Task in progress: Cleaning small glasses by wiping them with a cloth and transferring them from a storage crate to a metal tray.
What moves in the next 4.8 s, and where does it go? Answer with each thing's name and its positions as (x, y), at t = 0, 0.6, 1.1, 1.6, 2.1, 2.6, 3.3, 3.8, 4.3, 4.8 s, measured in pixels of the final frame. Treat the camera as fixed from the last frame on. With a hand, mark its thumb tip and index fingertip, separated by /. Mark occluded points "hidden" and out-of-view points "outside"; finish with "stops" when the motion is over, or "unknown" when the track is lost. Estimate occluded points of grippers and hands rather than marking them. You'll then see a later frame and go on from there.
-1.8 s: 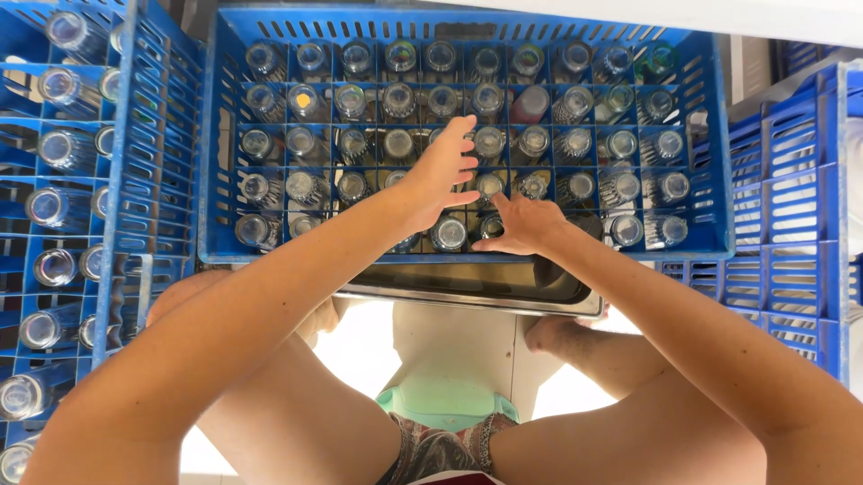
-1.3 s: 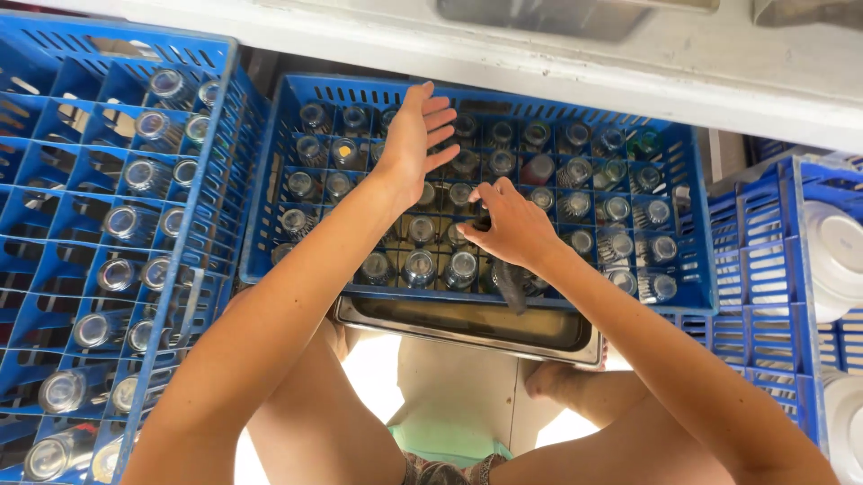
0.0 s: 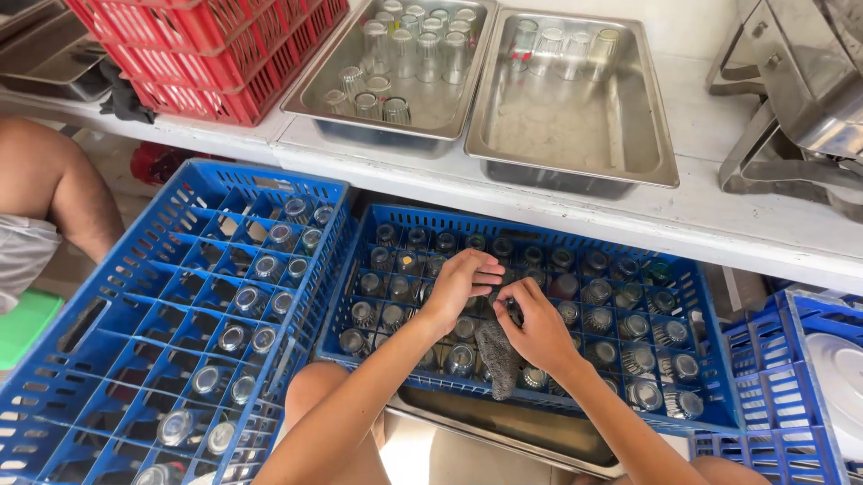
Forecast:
dark gray cloth: (498, 348) (489, 347) (483, 350) (474, 319) (423, 142) (424, 142) (419, 154) (419, 162) (416, 153) (412, 157)
left hand: (483, 257)/(498, 263) (457, 236)/(478, 244) (442, 233)/(463, 240) (411, 170)/(423, 170) (399, 64)/(404, 64) (400, 63)/(403, 62) (396, 68)/(396, 72) (379, 70)/(375, 83) (368, 71)/(378, 93) (384, 53)/(389, 78)
right hand: (499, 305)/(500, 305) (476, 324)/(477, 320) (469, 342)/(471, 333) (483, 259)/(477, 247) (417, 53)/(423, 41) (413, 53)/(421, 44) (401, 82)/(411, 71) (389, 110)/(394, 99) (400, 93)/(392, 95) (377, 114)/(393, 105)

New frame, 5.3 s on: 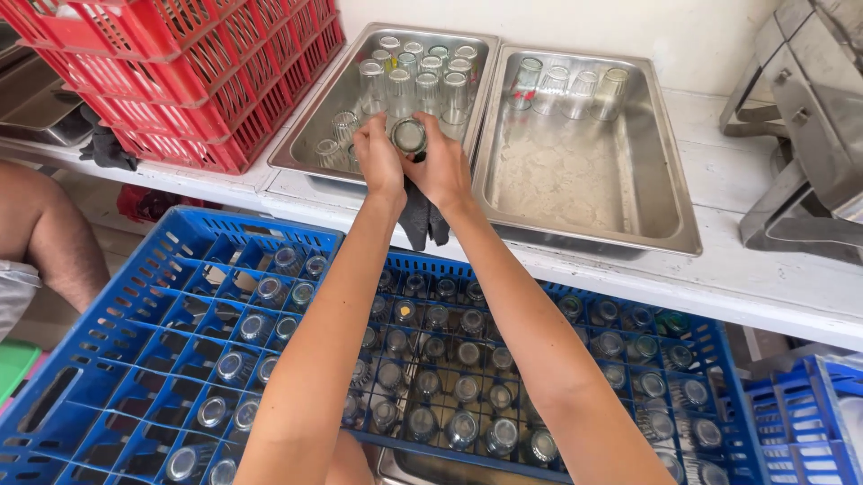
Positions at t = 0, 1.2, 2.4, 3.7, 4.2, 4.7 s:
dark gray cloth: (422, 216) (574, 340) (575, 343) (557, 358) (535, 403) (573, 377)
small clear fluted glass: (409, 137) (550, 357) (546, 351) (525, 364) (535, 366) (538, 372)
left hand: (386, 111)/(383, 122) (570, 380)/(559, 339) (549, 375)/(553, 325) (533, 394)/(523, 357) (525, 331)/(529, 378) (525, 330)/(565, 363)
right hand: (398, 152)/(415, 115) (637, 333)/(587, 331) (576, 353)/(579, 334) (567, 378)/(566, 379) (498, 436)/(526, 418) (557, 369)/(571, 381)

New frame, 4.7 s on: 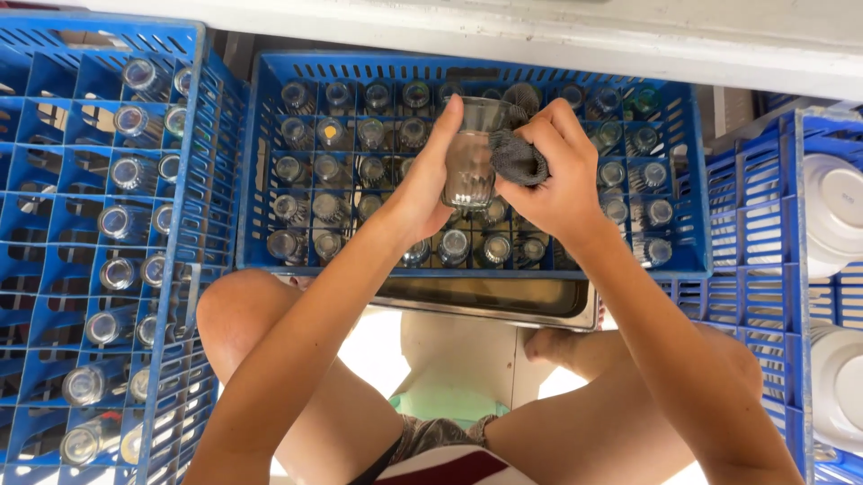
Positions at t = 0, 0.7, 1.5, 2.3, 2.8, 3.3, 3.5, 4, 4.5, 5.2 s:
dark gray cloth: (516, 152) (482, 184) (487, 162) (477, 190) (467, 200) (473, 176) (474, 182) (482, 185) (465, 203) (476, 183)
small clear fluted glass: (472, 154) (451, 162) (455, 168) (452, 185) (444, 175) (447, 183) stops
left hand: (451, 97)/(510, 142) (430, 114)/(474, 124) (415, 116)/(486, 152) (425, 123)/(468, 172) (422, 126)/(462, 158) (421, 121)/(465, 169) (424, 123)/(466, 172) (422, 125)/(465, 168) (424, 125)/(461, 169) (426, 134)/(426, 119)
right hand: (496, 145)/(515, 158) (435, 231)/(476, 208) (450, 180)/(492, 173) (438, 239)/(480, 212) (423, 245)/(460, 231) (435, 216)/(478, 197) (437, 226)/(475, 204) (446, 203)/(484, 194) (425, 260)/(456, 232) (448, 207)/(482, 198)

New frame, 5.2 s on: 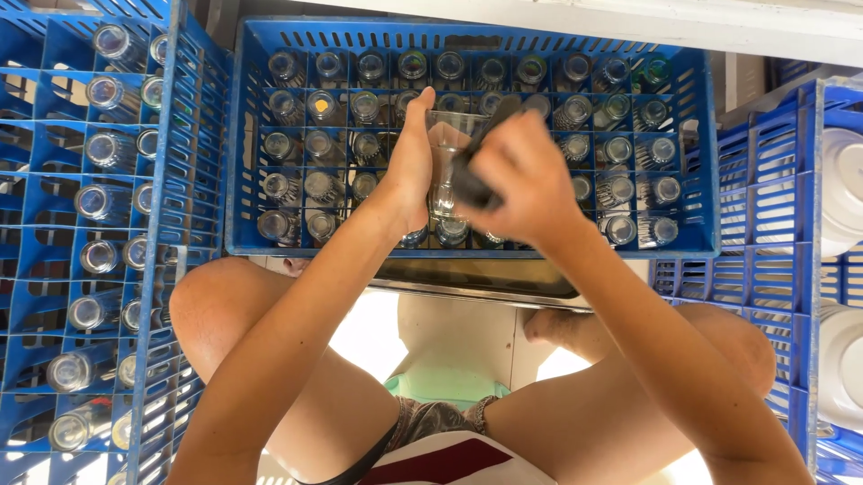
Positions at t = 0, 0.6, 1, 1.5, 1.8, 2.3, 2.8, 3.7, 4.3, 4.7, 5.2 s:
dark gray cloth: (480, 159) (515, 98) (482, 136) (490, 144) (497, 141) (497, 144) (508, 109) (515, 150) (539, 129) (536, 142) (533, 133)
small clear fluted glass: (450, 162) (467, 161) (435, 146) (450, 151) (453, 154) (457, 157) (473, 181) (468, 181) (480, 160) (470, 171) (470, 170)
left hand: (425, 106)/(425, 91) (454, 89)/(477, 110) (411, 73)/(431, 148) (419, 77)/(495, 109) (422, 88)/(496, 120) (432, 94)/(475, 128) (457, 91)/(509, 134) (443, 87)/(489, 124) (464, 107)/(503, 150) (454, 109)/(507, 176) (456, 106)/(491, 142)
right hand: (450, 186)/(487, 176) (511, 100)/(528, 96) (462, 209)/(482, 209) (468, 179)/(485, 174) (471, 153)/(499, 149) (462, 164)/(493, 163) (534, 96)/(521, 86) (476, 146)/(505, 138) (515, 87)/(531, 144) (512, 90)/(531, 149) (516, 90)/(522, 159)

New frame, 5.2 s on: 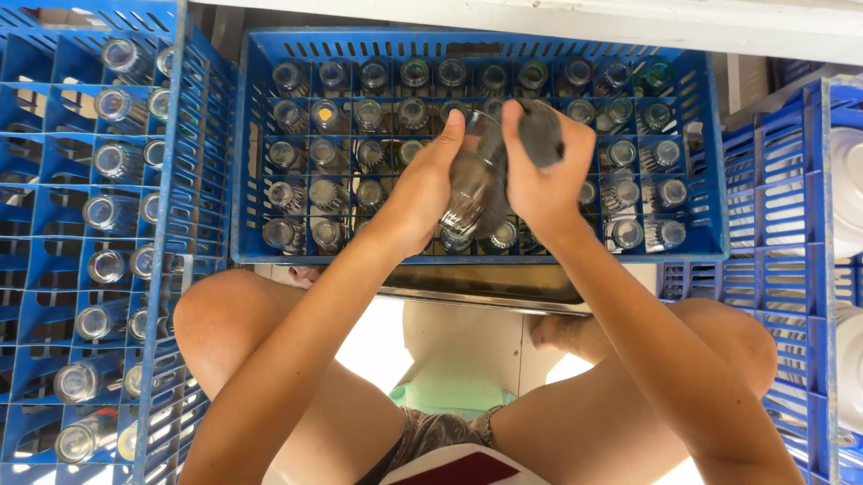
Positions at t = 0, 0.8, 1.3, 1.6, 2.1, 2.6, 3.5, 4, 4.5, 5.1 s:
dark gray cloth: (534, 140) (529, 172) (523, 194) (505, 156) (525, 155) (521, 191) (506, 151) (542, 186) (553, 143) (558, 156)
small clear fluted glass: (472, 178) (474, 199) (463, 206) (471, 197) (467, 198) (455, 211) (461, 211) (460, 231) (461, 180) (480, 203)
left hand: (457, 115)/(492, 150) (465, 107)/(512, 185) (452, 98)/(500, 175) (467, 112)/(493, 127) (436, 100)/(493, 167) (437, 94)/(468, 119) (473, 111)/(494, 148) (498, 184)/(492, 186) (476, 117)/(497, 129) (490, 126)/(511, 171)
right hand: (516, 98)/(524, 166) (498, 140)/(518, 181) (487, 169)/(504, 188) (489, 123)/(507, 175) (494, 125)/(522, 170) (487, 161)/(509, 185) (492, 118)/(510, 172) (515, 153)/(533, 191) (543, 104)/(538, 115) (531, 129)/(528, 150)

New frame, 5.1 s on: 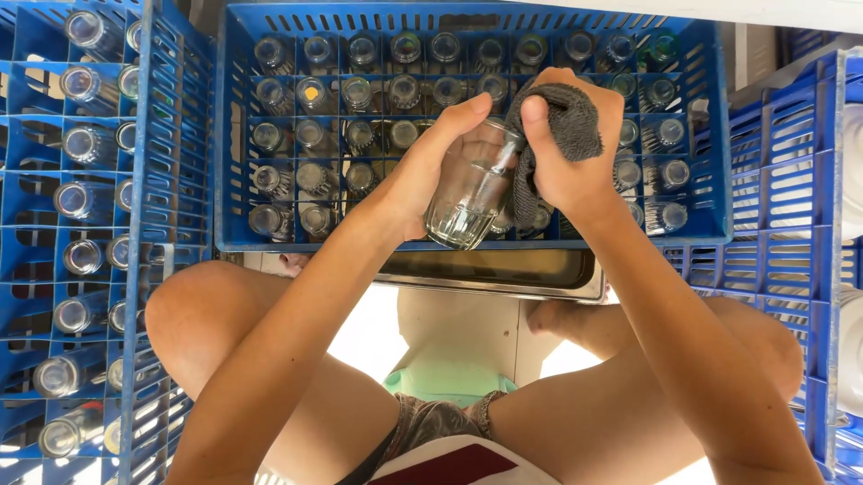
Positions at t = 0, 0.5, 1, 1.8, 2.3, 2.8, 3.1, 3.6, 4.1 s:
dark gray cloth: (558, 132) (566, 115) (540, 166) (596, 189) (561, 192) (554, 203) (540, 185) (384, 57) outside
small clear fluted glass: (473, 185) (469, 160) (480, 123) (568, 210) (543, 212) (520, 213) (507, 214) hidden hidden
left hand: (483, 99)/(508, 150) (443, 74)/(498, 110) (472, 96)/(455, 45) (579, 239)/(582, 186) (557, 229)/(557, 190) (550, 230)/(544, 230) (526, 215)/(514, 186) (271, 12)/outside outside
right hand: (529, 102)/(526, 126) (592, 62)/(584, 64) (501, 135)/(513, 109) (564, 211)/(590, 167) (550, 213)/(566, 180) (544, 222)/(556, 193) (533, 205)/(557, 184) (346, 10)/(374, 10) outside

